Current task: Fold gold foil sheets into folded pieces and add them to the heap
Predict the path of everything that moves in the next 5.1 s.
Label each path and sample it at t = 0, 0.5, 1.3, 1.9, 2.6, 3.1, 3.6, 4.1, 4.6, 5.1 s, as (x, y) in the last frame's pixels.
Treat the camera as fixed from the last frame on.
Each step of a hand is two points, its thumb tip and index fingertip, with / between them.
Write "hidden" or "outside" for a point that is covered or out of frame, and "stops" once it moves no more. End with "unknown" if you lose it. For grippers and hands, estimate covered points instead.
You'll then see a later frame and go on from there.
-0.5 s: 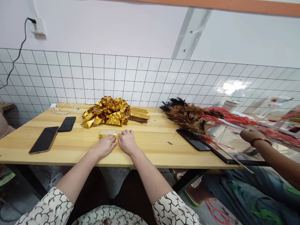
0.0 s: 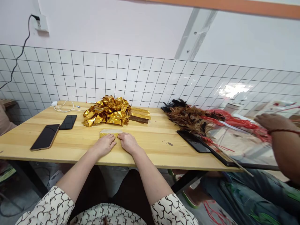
gold foil sheet: (112, 134) (112, 134) (106, 135) (107, 134) (108, 134) (105, 134) (107, 133) (106, 134) (111, 134) (113, 134)
left hand: (115, 142)/(116, 137) (103, 141)/(106, 138) (100, 138)/(106, 136) (102, 135)/(105, 135) (104, 133)/(107, 133) (104, 132)/(107, 133) (104, 133)/(104, 132) (101, 133)/(103, 132) (104, 135)/(105, 137) (104, 135)/(104, 137)
right hand: (120, 139)/(115, 139) (126, 139)/(120, 140) (112, 137)/(105, 137) (111, 137)/(103, 137) (112, 137)/(104, 134) (109, 138)/(102, 136) (109, 138)/(103, 138) (109, 138)/(104, 139) (119, 136)/(113, 136) (122, 136)/(119, 135)

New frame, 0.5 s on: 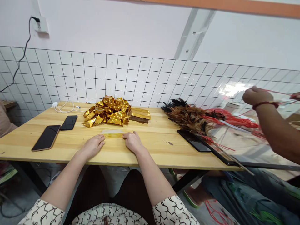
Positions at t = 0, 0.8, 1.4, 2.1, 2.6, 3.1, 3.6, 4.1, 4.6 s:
gold foil sheet: (113, 134) (107, 136) (107, 134) (108, 134) (106, 134) (107, 133) (107, 134) (112, 135) (114, 135)
left hand: (104, 142)/(106, 139) (101, 138)/(106, 136) (102, 135)/(106, 136) (105, 133)/(107, 134) (105, 132)/(108, 133) (104, 134)/(104, 133) (102, 133)/(103, 132) (105, 136)/(105, 137) (105, 136)/(105, 137)
right hand: (127, 139)/(121, 140) (113, 137)/(105, 138) (112, 138)/(104, 137) (113, 138)/(105, 135) (110, 138)/(103, 136) (109, 139)/(104, 138) (110, 139)/(105, 140) (120, 136)/(113, 136) (123, 137)/(120, 135)

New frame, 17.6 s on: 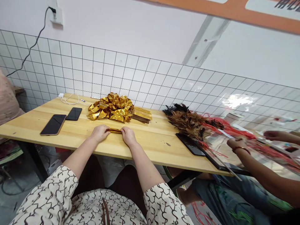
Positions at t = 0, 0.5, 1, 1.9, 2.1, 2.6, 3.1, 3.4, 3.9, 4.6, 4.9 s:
left hand: (109, 131)/(110, 130) (107, 126)/(110, 126) (114, 133)/(115, 132) (113, 134)/(110, 133) (112, 133)/(108, 133) (112, 133)/(108, 134) (113, 135)/(108, 135) (113, 135)/(108, 134) (112, 130)/(109, 133) (107, 129)/(108, 129) (115, 135)/(115, 131)
right hand: (121, 129)/(119, 131) (120, 128)/(119, 131) (118, 130)/(118, 128) (117, 135)/(115, 132) (118, 135)/(116, 134) (117, 135)/(119, 135) (115, 135)/(117, 136) (115, 134)/(116, 136) (116, 133)/(116, 134) (119, 131)/(119, 130) (119, 131)/(119, 130)

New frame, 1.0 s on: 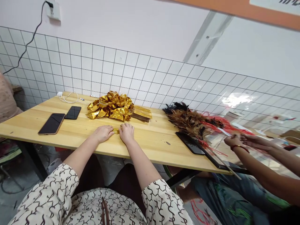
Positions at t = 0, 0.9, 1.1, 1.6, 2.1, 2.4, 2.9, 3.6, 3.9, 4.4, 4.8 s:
left hand: (113, 132)/(114, 130) (113, 133)/(110, 132) (111, 132)/(108, 132) (111, 132)/(107, 132) (113, 134)/(107, 134) (112, 134)/(108, 133) (111, 129)/(108, 132) (106, 128)/(108, 128) (114, 134)/(115, 130) (115, 137)/(115, 128) (115, 138)/(113, 129)
right hand: (118, 129)/(118, 127) (117, 134)/(115, 131) (117, 134)/(116, 133) (117, 134)/(118, 134) (115, 134)/(116, 135) (114, 133)/(116, 135) (116, 132)/(115, 132) (118, 130)/(118, 129) (119, 130)/(118, 129) (112, 133)/(110, 127) (112, 134)/(113, 128)

